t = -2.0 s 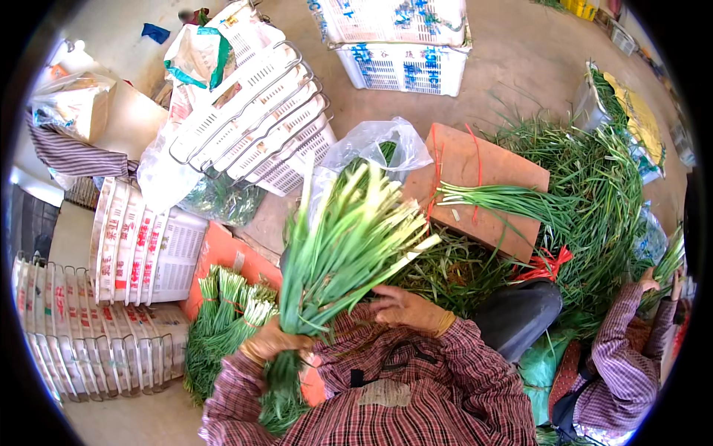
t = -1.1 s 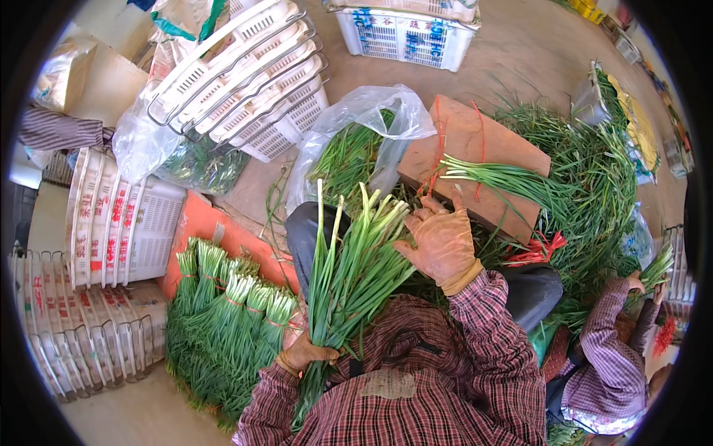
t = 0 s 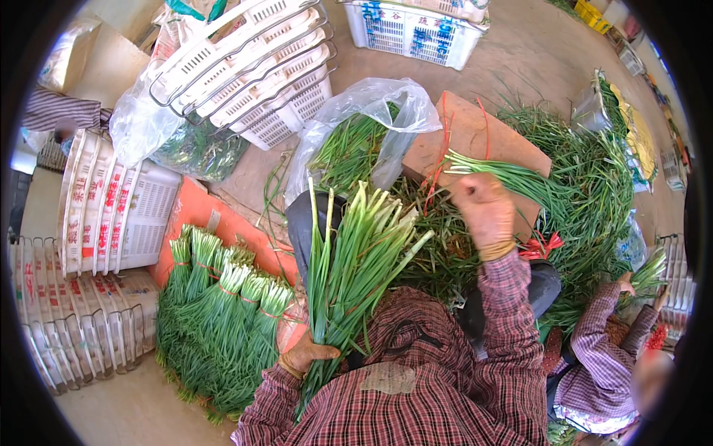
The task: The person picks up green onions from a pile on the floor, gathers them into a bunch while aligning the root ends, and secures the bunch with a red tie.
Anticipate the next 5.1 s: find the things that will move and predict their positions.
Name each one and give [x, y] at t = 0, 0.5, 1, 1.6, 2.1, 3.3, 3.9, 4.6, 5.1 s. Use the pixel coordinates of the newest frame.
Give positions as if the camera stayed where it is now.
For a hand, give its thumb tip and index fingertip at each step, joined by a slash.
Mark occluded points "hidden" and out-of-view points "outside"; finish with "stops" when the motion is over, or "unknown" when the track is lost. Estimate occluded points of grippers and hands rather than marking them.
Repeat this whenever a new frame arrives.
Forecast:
large bunch of green onions: [348, 273] [343, 266] [335, 275] [338, 276] [344, 278] [340, 288] [351, 290] [357, 295] [349, 293]
left hand: [341, 355]/[345, 321] [328, 355]/[333, 318] [320, 355]/[334, 333] [321, 351]/[323, 326] [324, 357]/[326, 327] [317, 364]/[326, 340] [335, 367]/[339, 338] [327, 366]/[326, 336] [316, 341]/[298, 299]
right hand: [463, 187]/[467, 188] [355, 294]/[360, 260] [403, 247]/[406, 233] [405, 222]/[418, 214] [390, 233]/[396, 227] [443, 218]/[434, 210] [433, 246]/[433, 250] [436, 234]/[446, 231] [431, 253]/[438, 236]

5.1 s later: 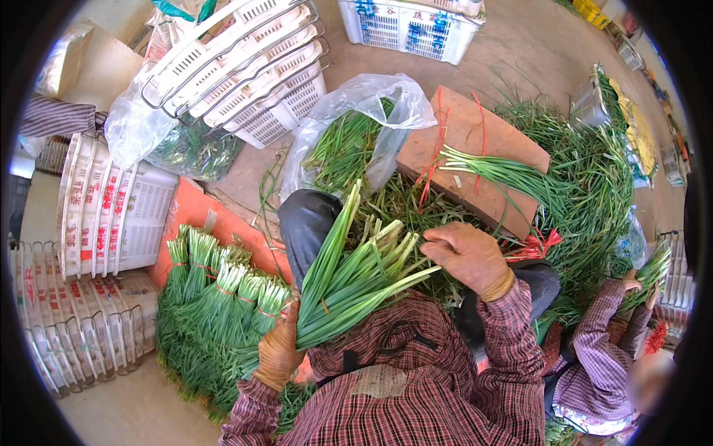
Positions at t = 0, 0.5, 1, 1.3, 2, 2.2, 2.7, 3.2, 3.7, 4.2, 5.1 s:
large bunch of green onions: [343, 292] [340, 291] [341, 295] [349, 293] [347, 296] [350, 293] [338, 298] [329, 307] [330, 304] [333, 304] [336, 303]
left hand: [311, 340]/[292, 299] [315, 338]/[291, 299] [315, 333]/[303, 295] [314, 333]/[304, 293] [308, 334]/[301, 297] [309, 333]/[300, 297] [308, 341]/[302, 310] [318, 342]/[300, 302] [319, 349]/[301, 304] [321, 348]/[308, 308] [308, 372]/[319, 350]
right hand: [425, 252]/[432, 235] [427, 218]/[434, 221] [360, 260]/[360, 246] [428, 210]/[433, 213] [403, 200]/[401, 205] [460, 194]/[463, 192] [388, 246]/[380, 240] [336, 305]/[368, 293] [348, 307]/[356, 303] [333, 279]/[335, 266] [440, 216]/[425, 211]

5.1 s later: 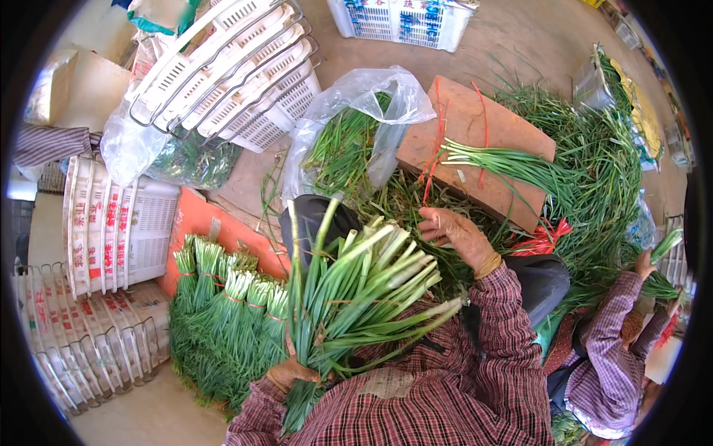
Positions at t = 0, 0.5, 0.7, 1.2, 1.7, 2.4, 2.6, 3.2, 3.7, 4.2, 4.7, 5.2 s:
large bunch of green onions: [343, 307] [340, 305] [340, 305] [345, 303] [352, 314] [358, 305] [359, 304] [357, 307] [342, 305] stops
left hand: [318, 377]/[328, 354] [325, 374]/[338, 350] [324, 377]/[338, 352] [332, 379]/[342, 343] [341, 379]/[347, 348] [339, 379]/[348, 350] [338, 381]/[347, 351] [337, 378]/[340, 353] [330, 376]/[332, 351] [326, 376]/[330, 355] [325, 369]/[317, 344] [324, 372]/[328, 349]
right hand: [442, 217]/[427, 211] [389, 273]/[393, 255] [382, 276]/[391, 261] [365, 374]/[366, 371] [338, 275]/[348, 266] [364, 223]/[372, 222] [385, 192]/[392, 189] [387, 248]/[389, 237] [403, 227]/[403, 225] [397, 210]/[397, 214] [423, 217]/[422, 209] [375, 257]/[366, 236]

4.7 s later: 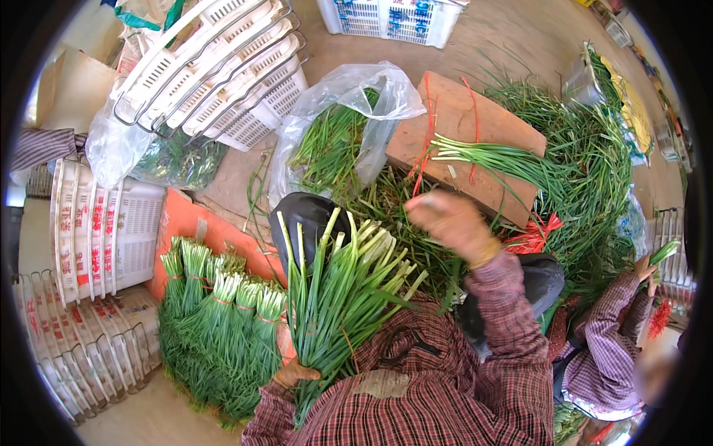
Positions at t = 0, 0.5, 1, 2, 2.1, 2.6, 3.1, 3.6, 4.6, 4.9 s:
large bunch of green onions: [334, 303] [332, 305] [330, 300] [331, 291] [331, 289] [330, 292] [331, 302] [333, 302] [343, 300] [351, 306]
single green onion stalk: hidden hidden hidden [497, 212] [507, 210] [476, 203] hidden hidden hidden hidden
left hand: [319, 371]/[309, 345] [317, 374]/[321, 350] [317, 373]/[321, 347] [325, 365]/[324, 338] [325, 367]/[325, 339] [328, 368]/[328, 340] [329, 373]/[330, 343] [331, 370]/[333, 338] [320, 370]/[301, 335] [325, 373]/[306, 334]
right hand: [419, 213]/[416, 205] [370, 256]/[359, 234] [348, 251]/[348, 243] [576, 199]/[571, 190] [586, 198]/[582, 189] [533, 228]/[528, 222] [362, 265]/[368, 248] [362, 368]/[370, 362] [405, 254]/[387, 233] [391, 242]/[386, 225]

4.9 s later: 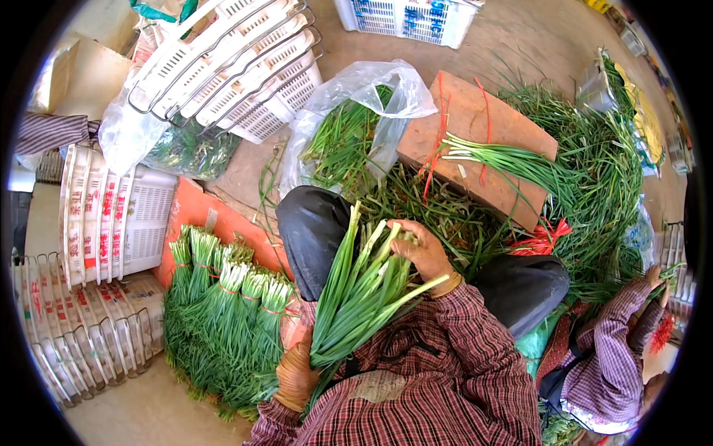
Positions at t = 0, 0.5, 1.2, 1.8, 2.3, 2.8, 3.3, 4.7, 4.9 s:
large bunch of green onions: [354, 301] [360, 299] [355, 307] [356, 306] [347, 303] [344, 307] [360, 306] [357, 322] [375, 332]
left hand: [324, 367]/[307, 327] [320, 362]/[311, 325] [317, 363]/[312, 325] [316, 365]/[308, 326] [319, 367]/[303, 325] [327, 308]/[297, 257] [364, 288]/[346, 259] [368, 323]/[374, 293] [373, 352]/[394, 305]
right hand: [396, 238]/[392, 222] [405, 238]/[404, 221] [385, 250]/[396, 247] [446, 265]/[451, 263] [403, 255]/[385, 246] [394, 252]/[389, 233] [386, 252]/[380, 236] [379, 283]/[372, 237] [424, 255]/[369, 255]

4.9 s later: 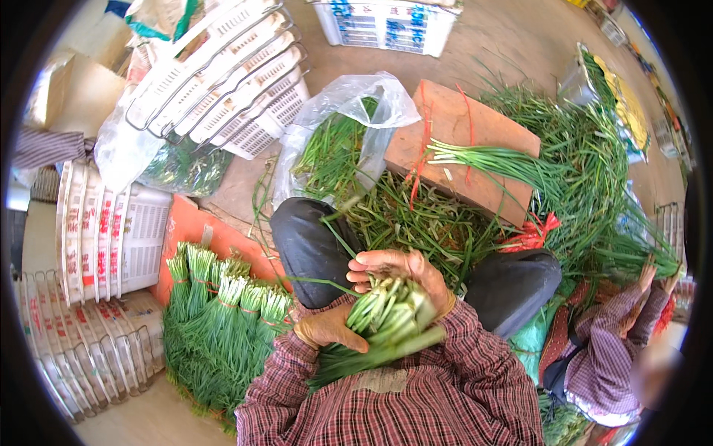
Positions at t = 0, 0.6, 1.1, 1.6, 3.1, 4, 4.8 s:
large bunch of green onions: [373, 332] [342, 333] [351, 321] [355, 321] [365, 319] [371, 322] [402, 247]
left hand: [372, 351]/[389, 306] [317, 338]/[360, 303] [346, 310]/[356, 283] [352, 310]/[359, 282] [384, 302]/[381, 268] [375, 300]/[383, 283] [323, 319]/[318, 315]
right hand: [412, 253]/[361, 257] [433, 252]/[447, 226] [409, 337]/[390, 289] [415, 302]/[404, 279] [375, 250]/[373, 228] [380, 248]/[379, 235] [490, 131]/[491, 119]

